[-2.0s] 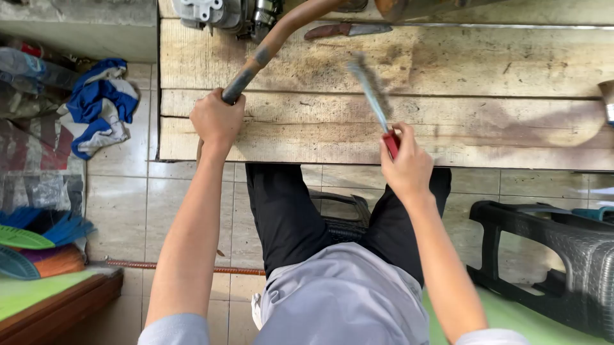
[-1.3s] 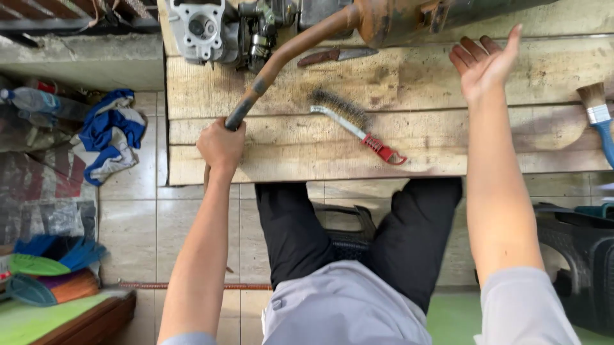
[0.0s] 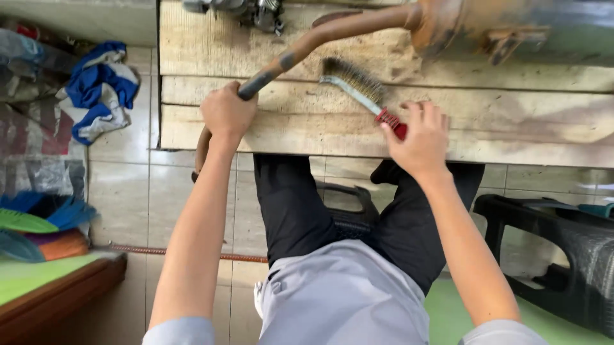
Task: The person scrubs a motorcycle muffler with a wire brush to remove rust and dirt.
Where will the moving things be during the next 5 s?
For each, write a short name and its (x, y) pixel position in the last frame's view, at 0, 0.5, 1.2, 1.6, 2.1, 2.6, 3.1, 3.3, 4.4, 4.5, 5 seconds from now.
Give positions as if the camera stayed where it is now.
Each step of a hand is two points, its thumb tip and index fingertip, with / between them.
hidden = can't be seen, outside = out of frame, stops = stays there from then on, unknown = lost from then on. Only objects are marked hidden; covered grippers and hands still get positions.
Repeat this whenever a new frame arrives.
rusty motorcycle muffler with pipe: (436, 21) (438, 22) (431, 29) (425, 25) (431, 10) (435, 25) (432, 22) (435, 15) (434, 17) (429, 18) (428, 21)
red-handled wire brush: (368, 100) (370, 106) (312, 50) (314, 42) (354, 65) (394, 51) (398, 52) (315, 66) (309, 81) (305, 84) (288, 93)
right hand: (384, 126)/(406, 104) (379, 137)/(386, 129) (315, 82)/(317, 91) (316, 77)/(323, 87) (360, 102)/(360, 103) (402, 77)/(380, 99) (391, 82)/(375, 93) (340, 96)/(336, 101) (317, 118)/(323, 125) (319, 121)/(323, 130) (303, 123)/(308, 125)

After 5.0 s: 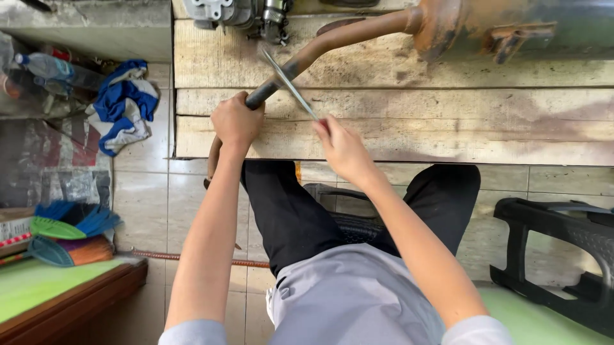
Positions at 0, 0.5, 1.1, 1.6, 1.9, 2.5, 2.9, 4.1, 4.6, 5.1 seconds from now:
red-handled wire brush: (300, 98) (298, 88) (311, 112) (306, 114) (284, 66) (294, 63) (286, 75) (472, 29) (463, 6) (436, 7)
right hand: (315, 126)/(320, 128) (314, 125)/(319, 128) (333, 151)/(332, 125) (328, 153)/(318, 126) (300, 102)/(294, 72) (310, 96)/(304, 68) (304, 116)/(298, 87) (462, 71)/(479, 41) (459, 59)/(466, 8) (434, 86)/(441, 25)

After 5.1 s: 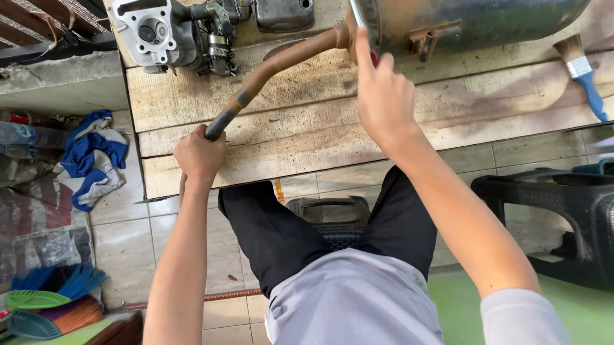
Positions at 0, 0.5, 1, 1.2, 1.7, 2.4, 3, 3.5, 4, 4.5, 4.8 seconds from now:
rusty motorcycle muffler with pipe: (382, 27) (382, 20) (366, 33) (367, 34) (365, 23) (368, 32) (346, 33) (391, 14) (403, 1) (370, 54) (399, 27)
red-handled wire brush: (359, 17) outside (386, 12) (393, 26) outside (411, 31) (347, 14) (310, 8) (291, 13) (267, 37) (254, 52)
right hand: (375, 87)/(366, 33) (365, 44)/outside (379, 51)/(392, 14) (381, 71)/(395, 36) outside (400, 69)/(414, 32) (361, 32)/outside (338, 30)/(324, 4) (326, 29)/(323, 17) unknown

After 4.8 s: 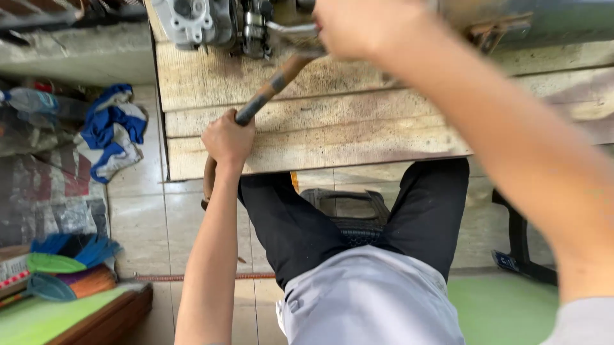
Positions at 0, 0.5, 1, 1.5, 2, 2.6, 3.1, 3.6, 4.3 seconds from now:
rusty motorcycle muffler with pipe: (453, 17) (466, 26) (426, 27) (415, 46) (412, 20) (425, 18) (422, 25) (426, 19) (427, 9)
red-handled wire brush: (303, 33) (306, 47) (316, 74) (309, 86) (334, 114) (321, 75) (318, 94) (326, 100) (404, 42)
right hand: (335, 38)/(344, 40) (331, 53)/(345, 60) (337, 77)/(326, 65) (333, 111)/(332, 96) (356, 145)/(359, 125) (331, 107)/(333, 89) (330, 127)/(335, 106) (338, 136)/(343, 118) (389, 88)/(392, 98)

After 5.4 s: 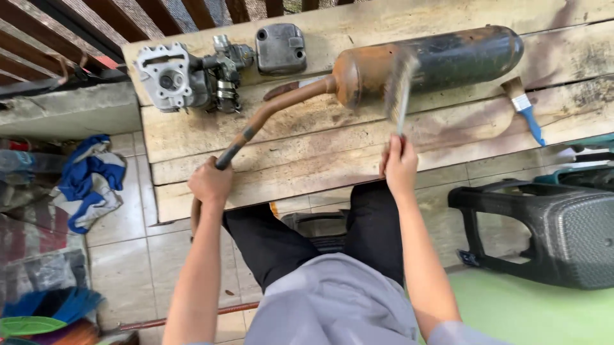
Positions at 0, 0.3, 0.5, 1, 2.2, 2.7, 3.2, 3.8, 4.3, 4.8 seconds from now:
red-handled wire brush: (401, 107) (411, 130) (403, 128) (392, 104) (249, 160) (299, 126) (335, 112) (306, 111) (262, 138) (268, 137)
right hand: (396, 141)/(389, 149) (395, 159)/(388, 167) (394, 151)/(386, 162) (377, 130)/(372, 135) (294, 173)/(276, 159) (317, 157)/(308, 134) (328, 150)/(327, 123) (310, 151)/(306, 124) (287, 166)/(281, 145) (296, 164)/(296, 139)

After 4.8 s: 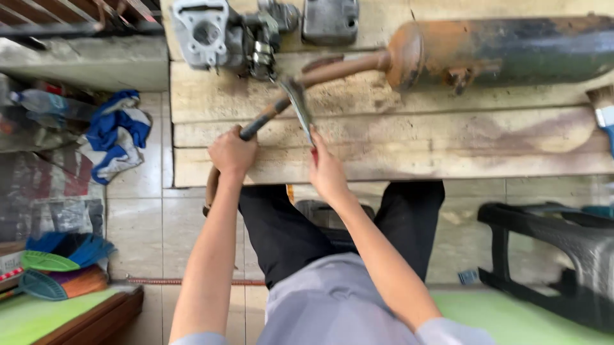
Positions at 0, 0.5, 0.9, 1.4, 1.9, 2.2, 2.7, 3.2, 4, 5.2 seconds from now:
red-handled wire brush: (303, 117) (328, 119) (380, 93) (343, 114) (318, 125) (345, 112) (275, 146) (317, 117) (340, 105) (265, 142)
right hand: (327, 152)/(332, 125) (342, 152)/(346, 122) (368, 133)/(380, 102) (348, 148)/(353, 119) (340, 158)/(335, 135) (346, 147)/(350, 127) (303, 167)/(298, 150) (320, 152)/(319, 130) (335, 143)/(338, 123) (283, 164)/(283, 145)

